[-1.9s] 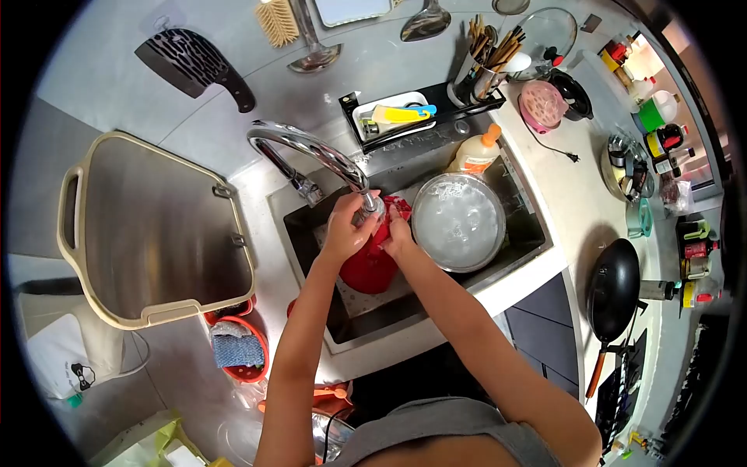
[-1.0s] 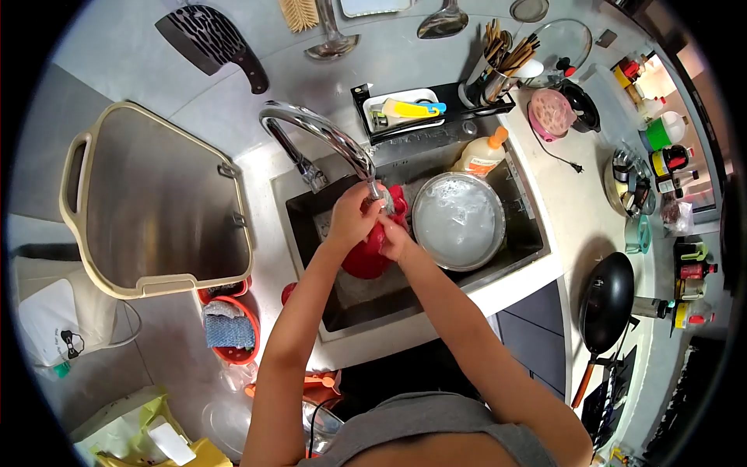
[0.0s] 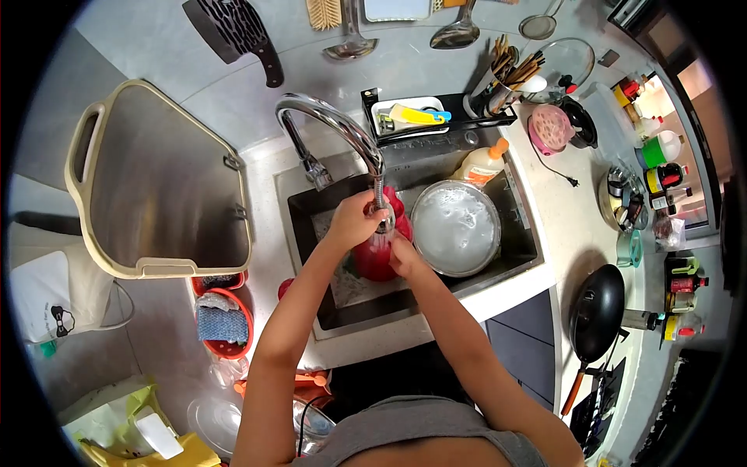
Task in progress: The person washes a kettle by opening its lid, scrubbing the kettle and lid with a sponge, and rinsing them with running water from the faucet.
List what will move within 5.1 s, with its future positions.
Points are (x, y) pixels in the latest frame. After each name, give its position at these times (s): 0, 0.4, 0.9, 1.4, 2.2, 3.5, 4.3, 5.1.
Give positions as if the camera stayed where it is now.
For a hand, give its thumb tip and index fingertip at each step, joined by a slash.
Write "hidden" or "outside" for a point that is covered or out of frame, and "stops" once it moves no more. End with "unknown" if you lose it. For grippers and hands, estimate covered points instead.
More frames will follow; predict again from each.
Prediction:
red kettle: (377, 249) (373, 245) (375, 254) (381, 256) (465, 252) (487, 229) (495, 223) (439, 246)
chrome faucet spray head: (382, 218) (384, 218) (381, 208) (374, 203) (401, 211) (380, 194) stops
left hand: (384, 212)/(384, 202) (384, 211)/(387, 197) (386, 206)/(383, 195) (379, 203)/(376, 192) (401, 204)/(399, 196) (363, 224)/(371, 221) (370, 237)/(374, 231) (387, 191)/(387, 191)
right hand: (382, 228)/(375, 229) (393, 213)/(380, 216) (411, 210)/(394, 222) (387, 223)/(385, 233) (426, 235)/(437, 218) (423, 240)/(432, 230) (433, 243)/(437, 237) (423, 216)/(438, 207)

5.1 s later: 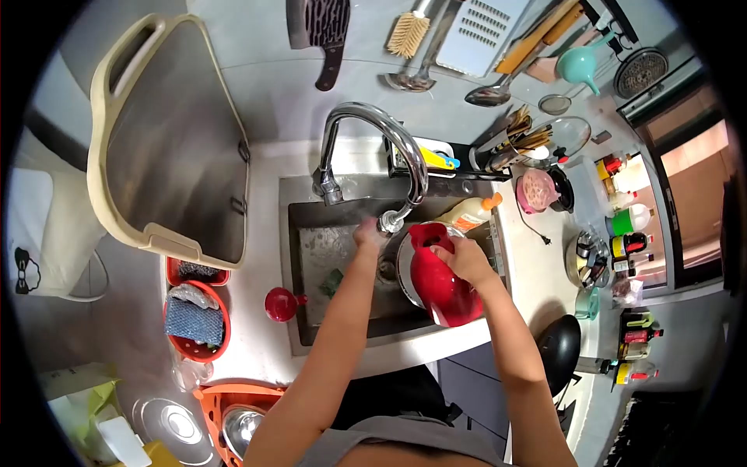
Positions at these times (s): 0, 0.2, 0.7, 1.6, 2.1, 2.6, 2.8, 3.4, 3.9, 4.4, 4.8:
red kettle: (442, 278) (425, 283) (371, 278) (380, 279) (373, 278) (369, 286) (367, 282) (365, 278) (361, 277) (368, 288) (369, 287)
chrome faucet spray head: (391, 222) (391, 222) (395, 235) (393, 221) (393, 221) (393, 221) (393, 221) (396, 235) (388, 241) (393, 235) (392, 234)
left hand: (379, 220)/(378, 220) (375, 223)/(376, 224) (398, 236)/(405, 222) (385, 255)/(380, 243) (388, 236)/(388, 238) (363, 244)/(368, 249) (374, 248)/(375, 249) (402, 238)/(403, 220) (393, 241)/(393, 226) (395, 235)/(394, 221) (399, 235)/(397, 221)
right hand: (435, 249)/(445, 243) (430, 247)/(434, 253) (400, 239)/(388, 241) (392, 239)/(382, 236) (391, 247)/(389, 237) (380, 249)/(374, 248) (377, 241)/(373, 243) (388, 237)/(383, 235) (394, 241)/(389, 248) (394, 271)/(389, 293) (392, 275)/(389, 293)

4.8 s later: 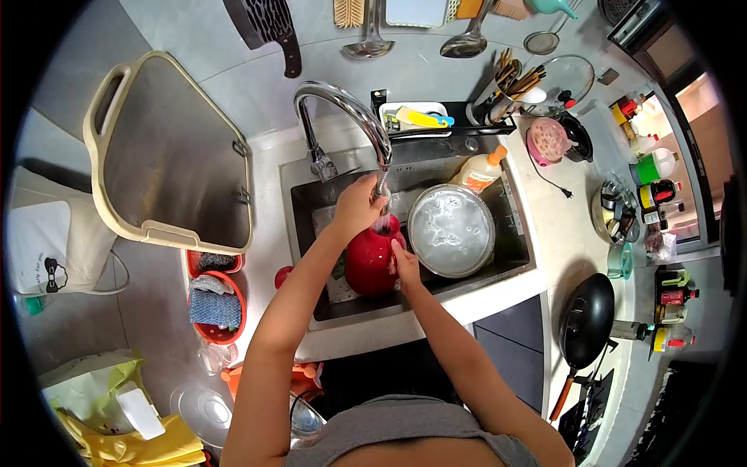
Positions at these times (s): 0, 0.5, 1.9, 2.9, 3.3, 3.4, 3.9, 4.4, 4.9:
red kettle: (372, 257) (378, 247) (381, 241) (379, 240) (379, 245) (383, 246) (422, 255) (463, 247) (461, 242)
left hand: (386, 199)/(382, 186) (382, 201)/(381, 186) (387, 204)/(384, 189) (384, 200)/(378, 188) (387, 200)/(381, 188) (388, 200)/(380, 189) (360, 201)/(367, 201) (374, 234)/(382, 236) (362, 250)/(371, 249)
right hand: (394, 242)/(394, 261) (391, 244)/(388, 252) (392, 245)/(404, 227) (381, 245)/(383, 239) (387, 244)/(389, 238) (388, 241)/(390, 236) (395, 229)/(410, 221) (397, 240)/(401, 237) (390, 248)/(392, 239)

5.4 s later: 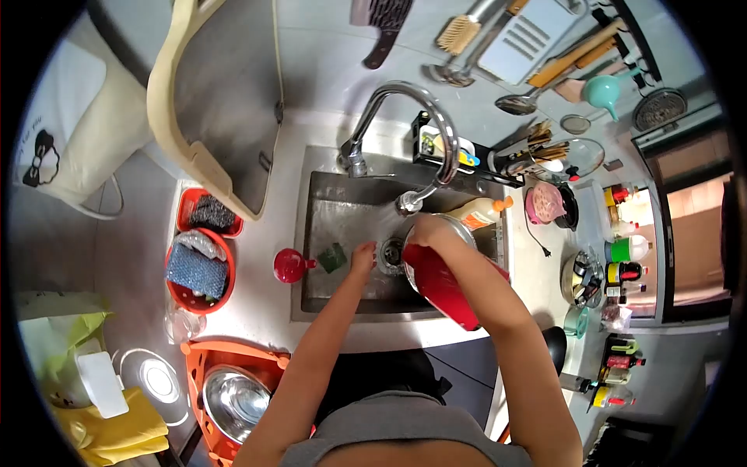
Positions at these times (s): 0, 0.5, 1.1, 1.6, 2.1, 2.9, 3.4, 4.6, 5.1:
red kettle: (448, 284) (401, 262) (361, 255) (390, 258) (392, 255) (389, 258) (395, 253) (397, 249) (397, 260)
chrome faucet spray head: (409, 203) (410, 199) (412, 223) (416, 217) (408, 208) (409, 221) (412, 217) stops
left hand: (372, 241)/(375, 241) (403, 206)/(406, 187) (418, 227)/(421, 212) (420, 220)/(422, 204) (417, 214)/(415, 199) stops
right hand: (412, 239)/(417, 232) (411, 219)/(409, 229) (398, 225)/(387, 233) (409, 242)/(400, 264) (419, 244)/(408, 264) (411, 242)/(402, 263) (414, 238)/(405, 259) (415, 238)/(406, 259) (427, 244)/(420, 264)

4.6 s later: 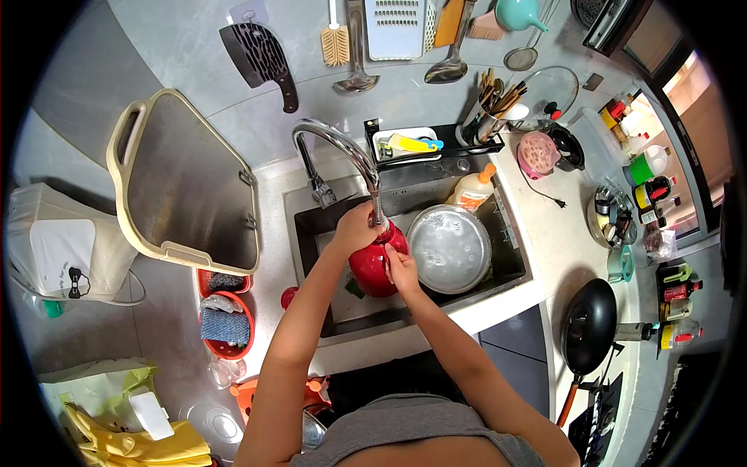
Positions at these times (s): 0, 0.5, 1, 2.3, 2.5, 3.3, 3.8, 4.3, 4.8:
red kettle: (376, 260) (381, 270) (418, 265) (455, 247) (455, 249) (376, 270) (363, 273) (363, 280) (377, 270)
left hand: (383, 229)/(375, 216) (379, 227)/(373, 214) (348, 215)/(357, 214) (377, 264)/(385, 264) (373, 261)/(381, 260) (387, 216)/(386, 206) (378, 219)/(375, 211) (385, 228)/(383, 222) (389, 220)/(386, 212)
right hand: (389, 245)/(388, 266) (405, 246)/(404, 267) (403, 234)/(412, 230) (382, 267)/(386, 264) (383, 269)/(387, 265) (384, 314)/(382, 307) (357, 282)/(357, 277) (383, 243)/(374, 248) (409, 239)/(398, 257)

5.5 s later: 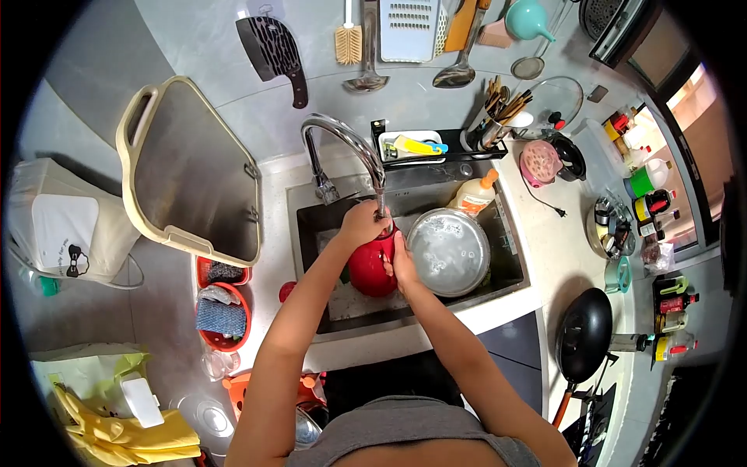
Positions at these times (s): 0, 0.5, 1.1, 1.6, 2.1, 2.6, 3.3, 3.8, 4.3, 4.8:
red kettle: (375, 262) (374, 259) (375, 263) (375, 267) (381, 274) (436, 268) (456, 259) (470, 257) (447, 257) (472, 241)
red kettle lid: (287, 292) (287, 292) (287, 292) (287, 292) (287, 292) (287, 292) (287, 292) (293, 295) (324, 288) (355, 262)
left hand: (388, 221)/(384, 215) (387, 219)/(383, 212) (386, 220)/(383, 213) (386, 220)/(382, 214) (378, 204)/(378, 199) (344, 234)/(352, 238) (336, 277)/(330, 267) (309, 297)/(295, 279) (340, 293)/(328, 273) (373, 266)/(354, 251)
right hand: (402, 231)/(387, 254) (401, 230)/(388, 252) (402, 234)/(389, 259) (402, 239)/(389, 259) (377, 247)/(382, 258) (382, 255)/(391, 253) (391, 269)/(394, 263) (397, 271)/(401, 265) (379, 282)/(383, 276) (409, 253)/(411, 247)

